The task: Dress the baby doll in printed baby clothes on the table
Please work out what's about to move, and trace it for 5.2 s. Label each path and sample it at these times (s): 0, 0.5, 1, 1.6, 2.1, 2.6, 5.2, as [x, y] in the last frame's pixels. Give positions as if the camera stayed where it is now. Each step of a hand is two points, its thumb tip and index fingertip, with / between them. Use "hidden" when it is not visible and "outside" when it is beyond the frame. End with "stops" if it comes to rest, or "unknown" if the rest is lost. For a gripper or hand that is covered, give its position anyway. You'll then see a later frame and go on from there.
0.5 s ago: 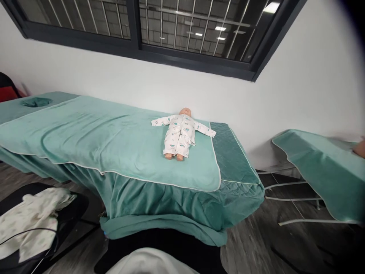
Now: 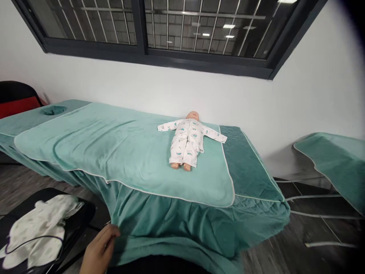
left hand: [116, 235]/[120, 238] [154, 139]/[156, 134] [157, 129]/[159, 125] [155, 128]/[158, 124] [158, 129]/[160, 127] [155, 127]/[157, 122] unknown

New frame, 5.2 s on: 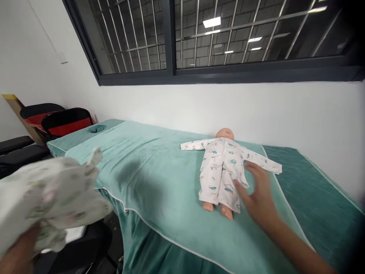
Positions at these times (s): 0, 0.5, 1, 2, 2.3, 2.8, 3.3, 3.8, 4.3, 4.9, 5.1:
bundle of cream printed baby clothes: hidden [224, 208] [319, 208] [328, 226] stops

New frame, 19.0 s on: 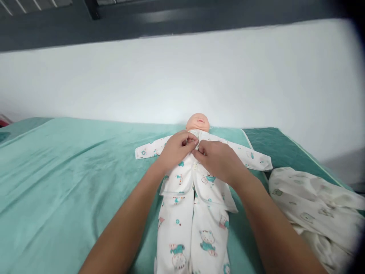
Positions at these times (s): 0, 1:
left hand: [196, 141]/[199, 145] [195, 171]/[195, 170]
right hand: [196, 151]/[207, 158] [207, 154]/[210, 162]

